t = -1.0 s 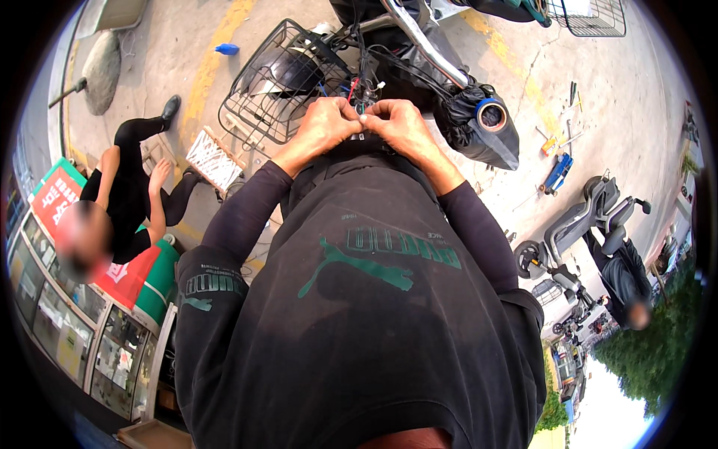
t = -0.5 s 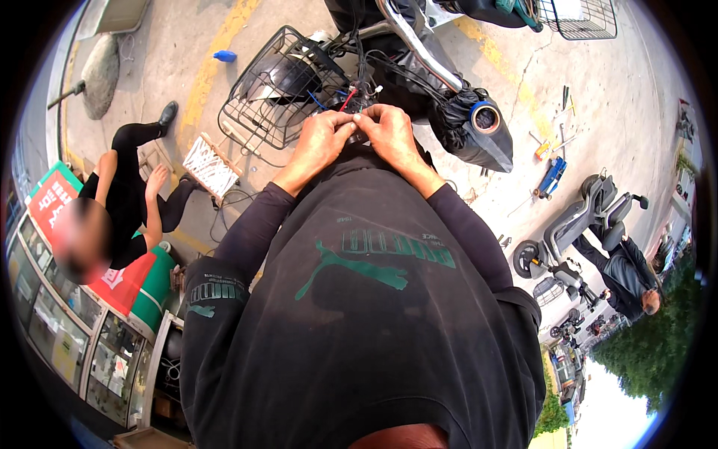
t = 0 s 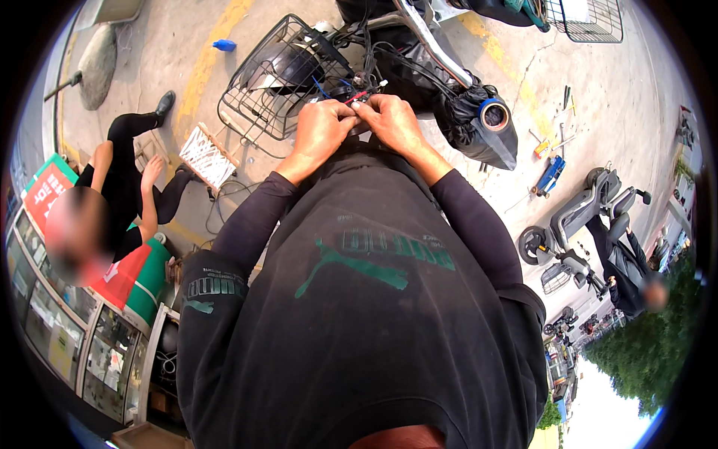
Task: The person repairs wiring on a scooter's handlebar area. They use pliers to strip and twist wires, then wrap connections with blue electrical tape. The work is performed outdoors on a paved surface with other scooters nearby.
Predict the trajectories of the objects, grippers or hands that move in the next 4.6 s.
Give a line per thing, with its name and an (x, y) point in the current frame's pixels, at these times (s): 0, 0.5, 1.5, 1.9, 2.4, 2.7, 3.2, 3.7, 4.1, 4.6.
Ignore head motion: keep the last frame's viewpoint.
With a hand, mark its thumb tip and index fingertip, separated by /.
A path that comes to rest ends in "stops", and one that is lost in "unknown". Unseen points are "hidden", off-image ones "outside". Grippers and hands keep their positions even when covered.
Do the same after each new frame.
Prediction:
bundle of colored wires with connectors: (357, 97) (351, 104) (342, 111) (357, 102) (357, 105) (356, 105) (363, 102) (358, 100) stops
left hand: (357, 119)/(351, 114) (346, 125)/(337, 122) (345, 130)/(341, 127) (352, 120)/(346, 117) (356, 122)/(353, 117) (354, 124)/(353, 104) (362, 110)/(367, 112) (358, 111)/(355, 112) (357, 115)/(353, 115) (340, 86)/(331, 85)
right hand: (355, 106)/(366, 117) (352, 115)/(352, 124) (353, 116)/(356, 123) (383, 115)/(389, 125) (369, 109)/(353, 113) (366, 112)/(356, 113) (375, 113)/(365, 115) (373, 107)/(363, 111) (370, 108)/(357, 112) (365, 116)/(354, 115)

